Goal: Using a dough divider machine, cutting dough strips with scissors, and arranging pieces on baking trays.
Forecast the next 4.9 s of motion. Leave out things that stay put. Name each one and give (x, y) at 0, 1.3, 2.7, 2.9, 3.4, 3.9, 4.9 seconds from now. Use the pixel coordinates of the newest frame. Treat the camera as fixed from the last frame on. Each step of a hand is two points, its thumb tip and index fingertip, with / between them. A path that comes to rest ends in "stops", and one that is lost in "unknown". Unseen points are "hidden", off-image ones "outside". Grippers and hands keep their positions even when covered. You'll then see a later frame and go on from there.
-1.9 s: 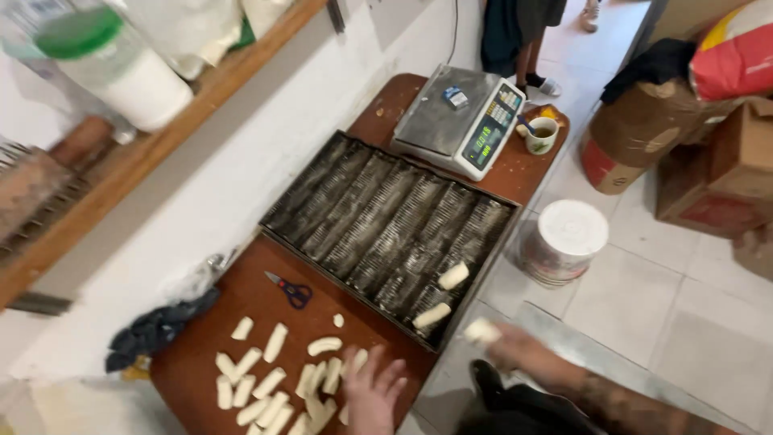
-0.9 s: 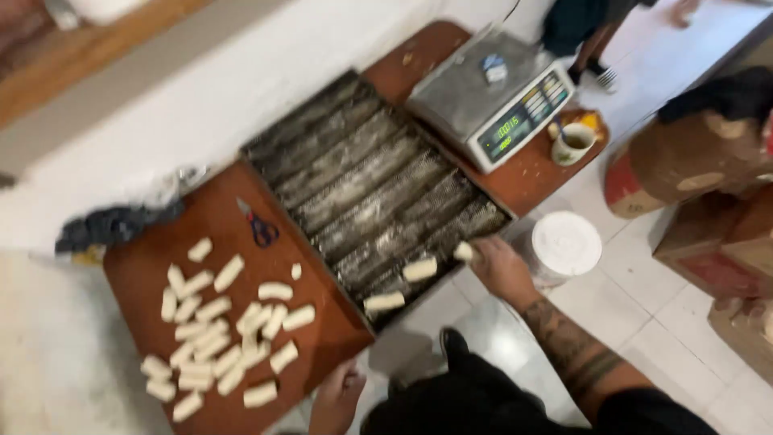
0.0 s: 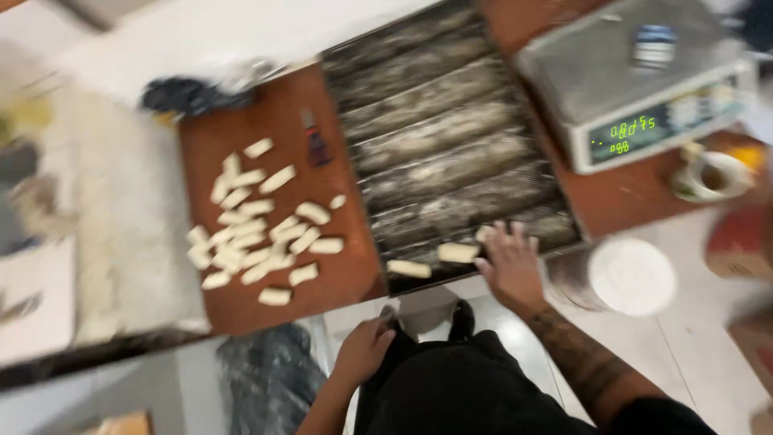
dough piece: (487, 234) (505, 247) stops
dough piece: hidden (418, 286) (556, 235) stops
curved dough piece: (313, 213) (313, 213) (313, 213) (313, 213) (322, 221) (403, 235) (393, 235)
dough piece: (326, 245) (326, 245) (326, 245) (326, 245) (316, 246) (320, 254) (437, 225)
dough piece: (303, 274) (303, 274) (303, 274) hidden hidden hidden (365, 274)
left hand: (389, 332)/(388, 326) (417, 293)/(425, 272) (375, 257)/(380, 240) (326, 290)/(320, 267) (315, 265)/(316, 254) (313, 259)/(313, 247) (364, 263)/(371, 243)
right hand: (480, 260)/(487, 230) (423, 303)/(429, 277) (532, 255)/(537, 240) (414, 245)/(414, 228) (323, 230)/(332, 216) (398, 242)/(409, 231) (439, 233)/(441, 217)

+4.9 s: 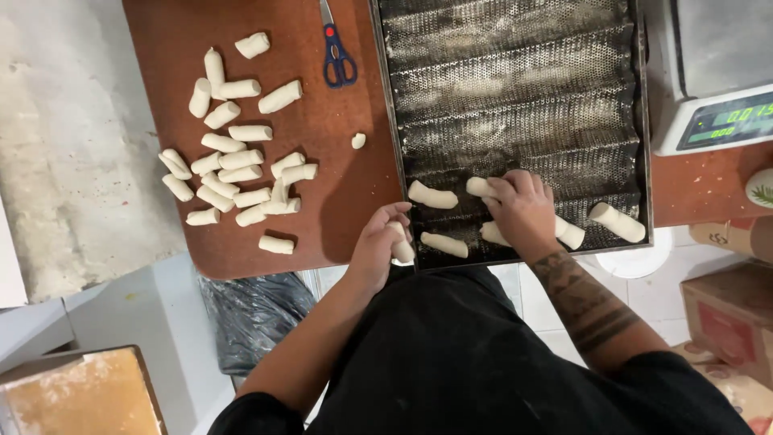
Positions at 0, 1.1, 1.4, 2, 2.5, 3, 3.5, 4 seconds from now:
dough piece: (400, 243) (541, 181) (551, 178) stops
dough piece: (298, 173) (298, 173) (298, 173) (323, 184) (391, 234) (598, 169) (611, 175) (611, 175)
dough piece: (287, 163) (287, 163) (287, 163) (317, 174) (368, 249) (412, 239) (449, 245) (438, 223)
dough piece: (279, 191) hidden hidden hidden hidden (388, 256) (420, 262) (378, 267)
dough piece: (281, 207) hidden hidden hidden (328, 274) (370, 279) (406, 285) (377, 290)
left hand: (403, 234)/(409, 207) (316, 198)/(295, 167) (307, 186)/(293, 158) (316, 195)/(318, 175) (357, 247)/(371, 237) (390, 246)/(405, 230) (422, 249)/(432, 239) (374, 251)/(385, 248)
right hand: (486, 199)/(492, 181) (524, 194)/(537, 171) (470, 205)/(483, 181) (406, 227)/(410, 207) (395, 246)/(402, 224) (593, 185)/(607, 174) (455, 245)/(455, 228) (447, 227)/(450, 213)

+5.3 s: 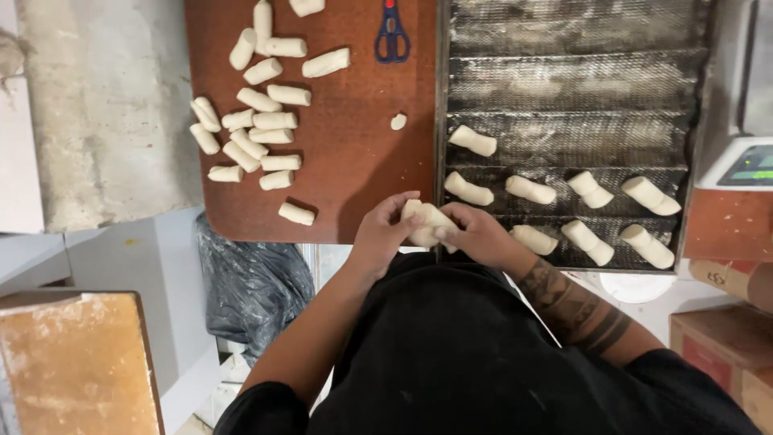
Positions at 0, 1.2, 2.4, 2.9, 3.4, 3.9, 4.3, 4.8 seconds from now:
dough piece: (436, 221) (542, 136) stops
dough piece: (417, 226) (561, 154) (598, 140) stops
dough piece: (296, 214) (296, 214) (494, 192) (638, 126) hidden hidden hidden (651, 136)
dough piece: (274, 120) (274, 120) (274, 120) (274, 120) (274, 120) (274, 120) (292, 130) (417, 115)
dough piece: (275, 180) (275, 180) (275, 180) (275, 180) (275, 180) (275, 180) (275, 180) (297, 149)
dough piece: (280, 162) (280, 162) (280, 162) (280, 162) (280, 162) (280, 162) (280, 162) (299, 132)
dough piece: (271, 135) (271, 135) (271, 135) (271, 135) (271, 135) (271, 135) (265, 136) (303, 149)
left hand: (421, 215)/(415, 191) (441, 214)/(434, 196) (456, 221)/(453, 188) (396, 220)/(390, 205) (291, 198)/(266, 143) (287, 196)/(280, 154) (291, 186)/(277, 130) (299, 162)/(293, 129)
right hand: (436, 225)/(432, 210) (557, 168)/(564, 155) (495, 205)/(495, 188) (636, 139)/(652, 140) (511, 148)/(520, 144) (299, 140)/(301, 122) (293, 141)/(307, 124) (417, 130)/(432, 108)

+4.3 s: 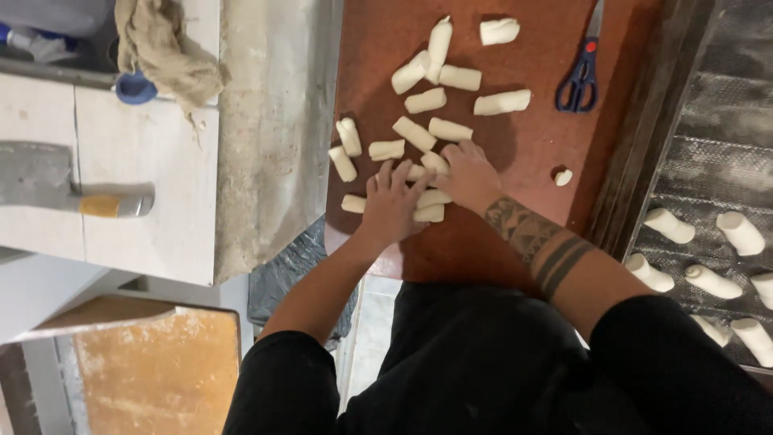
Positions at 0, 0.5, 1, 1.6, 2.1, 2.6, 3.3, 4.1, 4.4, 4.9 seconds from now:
dough piece: (435, 163) (627, 193) (694, 164) stops
dough piece: (429, 213) (445, 188) (553, 251) (696, 266) (737, 157) (755, 175) stops
dough piece: (434, 198) (450, 171) (564, 223) (643, 297) (641, 302) (689, 302) outside outside stops
dough piece: (417, 173) (471, 201) (534, 233) (638, 321) (642, 328) (665, 322) (705, 302) outside outside outside
dough piece: hidden hidden (514, 292) (591, 344) (603, 361) (623, 351) (656, 349) (638, 341) (658, 307) (682, 262)
dough piece: hidden hidden hidden hidden hidden hidden (679, 322) (655, 307) (667, 276) (624, 264)
left hand: (423, 223)/(429, 167) (439, 200)/(437, 163) (533, 246)/(532, 231) (629, 307)/(618, 295) (634, 319)/(618, 309) (658, 301)/(646, 299) (673, 288)/(676, 285) (629, 265)/(652, 295) (626, 241)/(654, 260) (598, 241)/(610, 236)
right hand: (434, 176)/(447, 156) (624, 209)/(639, 184) (649, 201)/(663, 172) (686, 271)/(687, 239) (717, 173)/(750, 141) (712, 316)/(690, 284) outside outside outside (686, 277)/(680, 251)

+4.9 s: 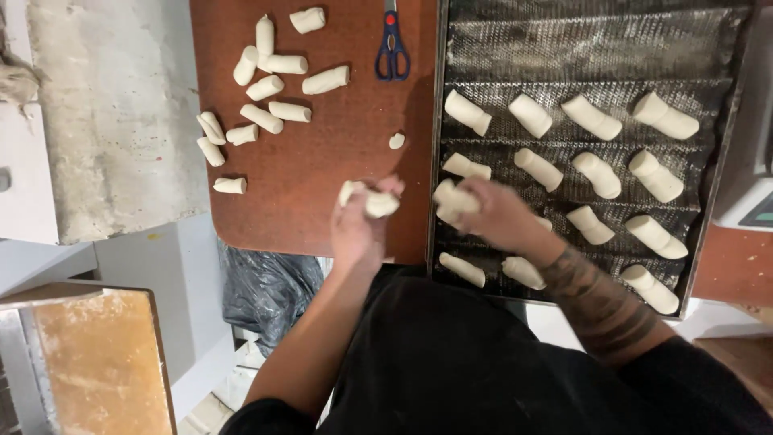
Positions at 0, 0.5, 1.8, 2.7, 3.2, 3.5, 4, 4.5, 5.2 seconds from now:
dough piece: (454, 201) (471, 46) (482, 61) stops
dough piece: (372, 201) (358, 231) (530, 46) (542, 53) stops
long dough piece: (325, 80) (325, 80) (325, 80) (323, 90) (381, 143) (455, 148) (594, 46) (613, 54) (613, 54)
dough piece: (290, 111) (290, 111) (290, 111) (290, 111) (290, 111) (290, 111) (346, 138) (473, 185) (677, 41)
dough piece: (265, 87) (265, 87) (265, 87) (265, 87) (268, 98) (281, 92) (336, 156) (450, 212) (452, 229)
dough piece: (242, 134) (242, 134) (242, 134) hidden hidden hidden (324, 201) (412, 255) (419, 283)
dough piece: (261, 118) (261, 118) (261, 118) hidden hidden hidden (330, 177) (424, 223) (423, 250)
left hand: (363, 185)/(377, 181) (362, 244)/(359, 221) (345, 234)/(349, 216) (297, 143)/(273, 89) (288, 125)/(280, 91) (290, 114)/(293, 94) (331, 152)/(338, 145) (436, 194)/(455, 195) (428, 218)/(452, 216)
right hand: (450, 213)/(455, 191) (477, 61)/(484, 37) (555, 63)/(550, 54) (338, 106)/(326, 72) (378, 155)/(390, 143) (447, 166)/(466, 150) (594, 61)/(614, 44) (473, 185)/(466, 161) (645, 98)/(648, 55)

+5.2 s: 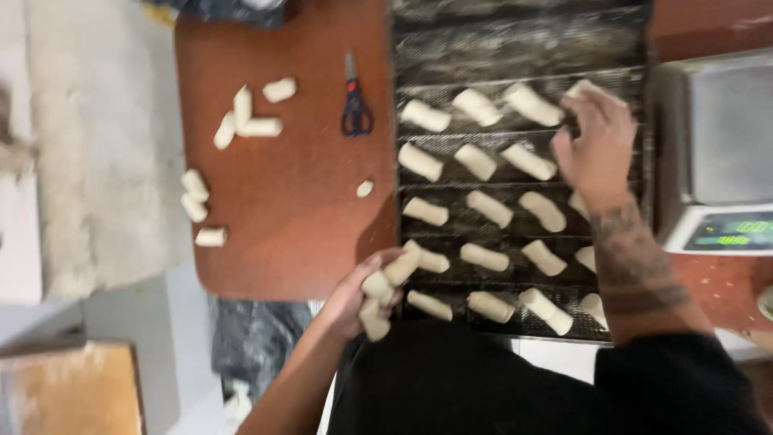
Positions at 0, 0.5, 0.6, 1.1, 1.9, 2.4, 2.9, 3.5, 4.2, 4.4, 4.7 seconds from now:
dough piece: (402, 266) (437, 218) (452, 189) (423, 70) stops
dough piece: (373, 319) (372, 316) (366, 322) (337, 342) (341, 270) (421, 161) (467, 55) (477, 56) (477, 56) (477, 56) hidden
dough piece: (378, 288) (368, 282) (360, 287) (310, 310) (287, 251) (308, 263) (330, 266) (405, 211) (507, 46) hidden hidden
left hand: (380, 257)/(405, 254) (368, 252)/(399, 245) (357, 257)/(393, 259) (304, 284)/(338, 293) (295, 244)/(310, 247) (307, 253)/(317, 249) (344, 267)/(345, 263) (372, 262)/(366, 221) (310, 309)/(314, 291) (287, 285)/(289, 274) (225, 240)/(219, 225)
right hand: (565, 142)/(559, 107) (451, 197)/(427, 203) (470, 165)/(438, 183) (422, 81)/(432, 71) (325, 269)/(334, 239) (409, 179)/(420, 157) (453, 70)/(469, 54) (424, 205)/(415, 217) (487, 74)/(513, 35) (534, 79)/(529, 66) (396, 156)/(391, 144)

